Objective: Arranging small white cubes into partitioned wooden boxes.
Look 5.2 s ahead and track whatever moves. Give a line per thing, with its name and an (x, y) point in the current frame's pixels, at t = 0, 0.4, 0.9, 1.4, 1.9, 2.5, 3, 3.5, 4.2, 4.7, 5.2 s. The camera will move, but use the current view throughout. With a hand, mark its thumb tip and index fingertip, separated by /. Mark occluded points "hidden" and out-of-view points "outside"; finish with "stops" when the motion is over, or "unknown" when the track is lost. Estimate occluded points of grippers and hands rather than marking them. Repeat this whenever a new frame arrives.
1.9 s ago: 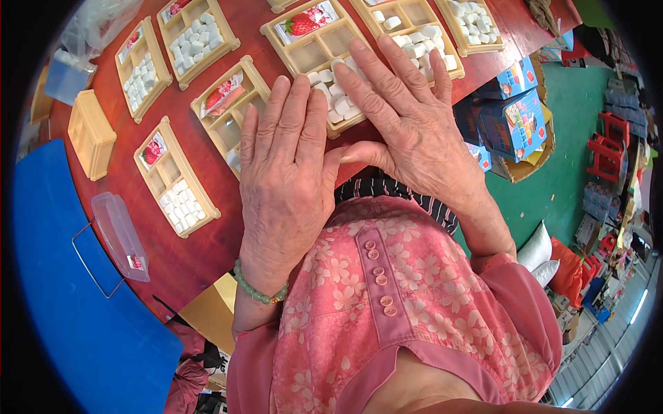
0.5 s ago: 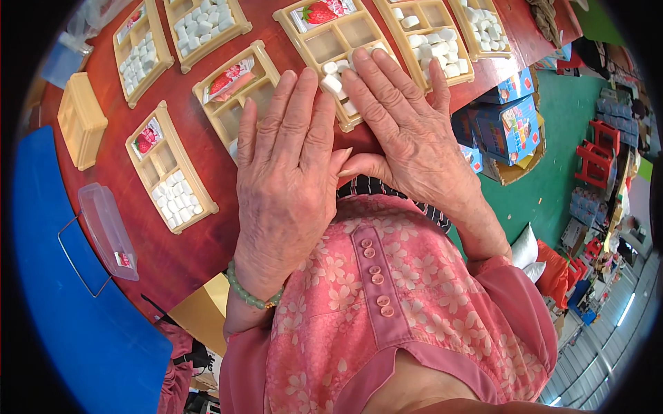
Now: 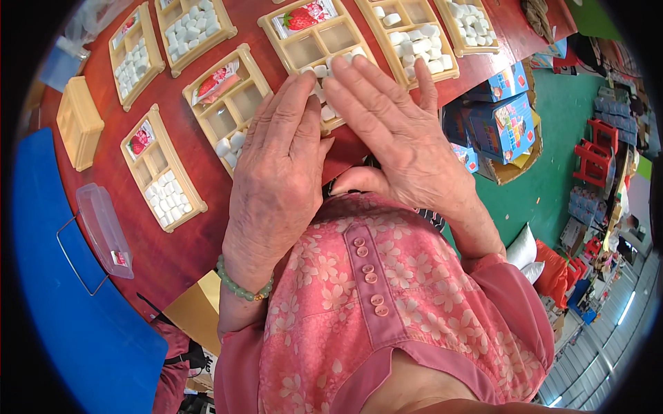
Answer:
small white cube: hidden hidden hidden hidden hidden hidden (405, 70) (335, 77) (324, 83) stops
left hand: (321, 139)/(314, 97) (316, 141)/(304, 91) (327, 150)/(312, 93) (318, 144)/(303, 89) (331, 157)/(323, 99) (345, 201)/(335, 146) (323, 155)/(320, 109) (328, 162)/(316, 123) (337, 161)/(331, 124) (338, 152)/(330, 124) (339, 153)/(327, 124)
right hand: (332, 186)/(333, 77) (350, 168)/(366, 67) (341, 168)/(353, 67) (330, 160)/(337, 66) (347, 134)/(345, 69) (362, 148)/(354, 135) (407, 82)/(402, 65) (349, 83)/(342, 73) (338, 87)/(329, 74) (335, 84)/(330, 70) (349, 96)/(326, 81)

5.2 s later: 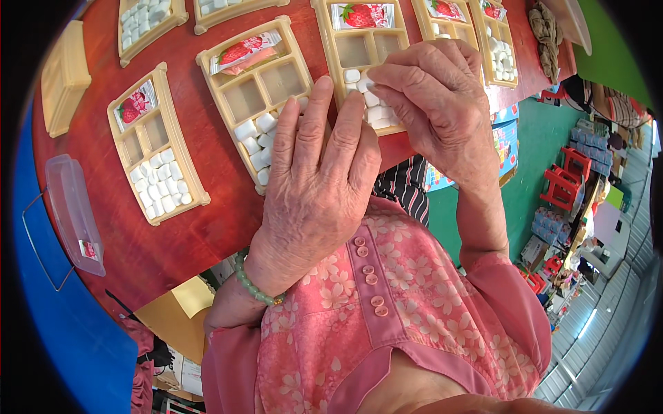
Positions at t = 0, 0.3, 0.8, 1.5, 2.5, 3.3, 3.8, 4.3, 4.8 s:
left hand: (366, 156)/(361, 125) (365, 156)/(356, 128) (361, 159)/(361, 121) (372, 155)/(361, 130) (386, 163)/(378, 82) (382, 167)/(366, 75) (391, 158)/(381, 63) (429, 73)/(434, 50) (428, 37)/(424, 29)
right hand: (388, 101)/(375, 81) (386, 100)/(379, 92) (377, 96)/(379, 85) (361, 142)/(354, 69) (395, 195)/(434, 74) (356, 198)/(372, 96) (419, 162)/(453, 82) (461, 65)/(468, 50) (475, 69)/(480, 67)

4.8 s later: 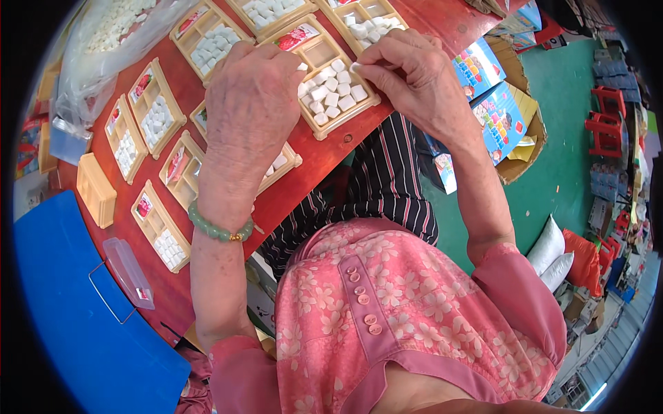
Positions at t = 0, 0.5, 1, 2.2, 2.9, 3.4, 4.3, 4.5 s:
pair of small white cubes: (302, 67) (286, 86) (265, 113) (296, 176) hidden hidden hidden hidden
left hand: (294, 73)/(286, 70) (282, 70)/(285, 67) (243, 117)/(252, 98) (325, 157)/(321, 144) (315, 142)/(317, 116) (316, 143)/(315, 117) (310, 146)/(306, 120) (312, 142)/(306, 120)
right hand: (361, 67)/(368, 60) (355, 82)/(361, 77) (356, 88)/(365, 81) (337, 94)/(333, 82) (348, 109)/(339, 96) (337, 108)/(325, 96) (335, 100)/(316, 99) (340, 104)/(320, 99)

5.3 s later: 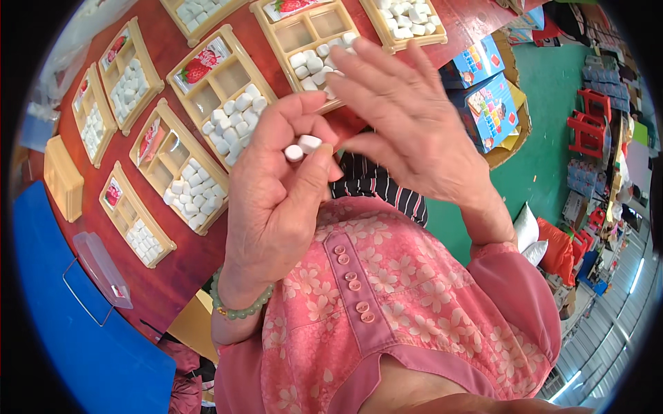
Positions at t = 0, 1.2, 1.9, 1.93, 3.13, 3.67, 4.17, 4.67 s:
pair of small white cubes: (301, 148) (325, 94) (323, 89) (323, 89) hidden hidden hidden hidden
left hand: (326, 152)/(324, 105) (320, 148)/(320, 113) (323, 143)/(318, 104) (323, 143)/(319, 104) (329, 141)/(332, 103) (334, 139)/(327, 99) (334, 141)/(325, 102) (327, 140)/(311, 101)
right hand: (345, 156)/(327, 78) (354, 98)/(340, 79) (344, 97)/(331, 82) (344, 98)/(331, 84) (351, 95)/(358, 86) (343, 92)/(348, 84) (346, 103)/(341, 85) (345, 125)/(334, 75)

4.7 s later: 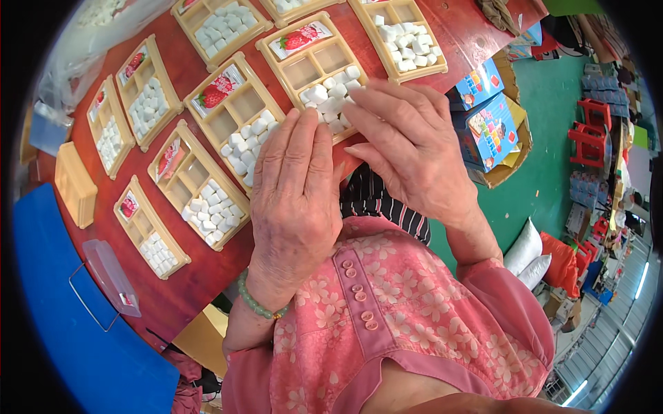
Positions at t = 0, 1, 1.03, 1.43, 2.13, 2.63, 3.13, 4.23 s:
left hand: (337, 167)/(323, 131) (325, 160)/(319, 116) (326, 160)/(319, 116) (327, 160)/(321, 118) (332, 160)/(319, 118) (333, 159)/(318, 115) (359, 154)/(340, 91) (354, 157)/(331, 88)
right hand: (353, 153)/(344, 108) (328, 99)/(329, 79) (328, 99)/(329, 81) (331, 93)/(337, 85) (336, 129)/(331, 73) (361, 171)/(349, 62) (347, 163)/(357, 73) (377, 137)/(400, 40)

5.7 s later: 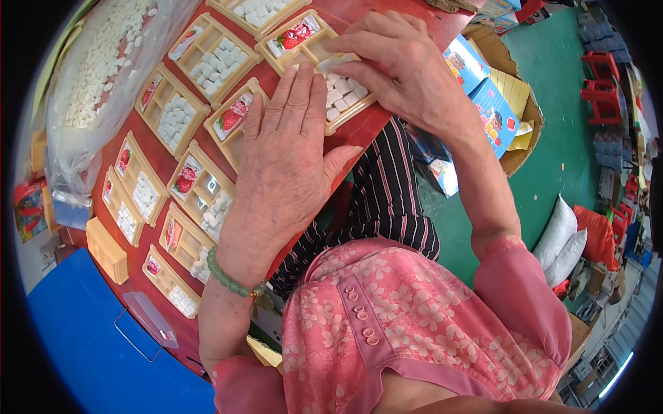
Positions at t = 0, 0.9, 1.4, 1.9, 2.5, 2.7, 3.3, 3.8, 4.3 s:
left hand: (347, 149)/(315, 77) (354, 162)/(337, 90) (355, 162)/(336, 86) (369, 152)/(353, 74) (291, 64)/(288, 62) (295, 69)/(287, 66) (295, 60)/(285, 60) (277, 69)/(266, 73) (136, 31)/(131, 35)
right hand: (344, 65)/(337, 48) (375, 90)/(375, 81) (378, 95)/(373, 86) (383, 99)/(371, 79) (351, 152)/(346, 70) (343, 158)/(336, 75) (327, 165)/(311, 86) (331, 171)/(314, 101) (328, 166)/(320, 88)

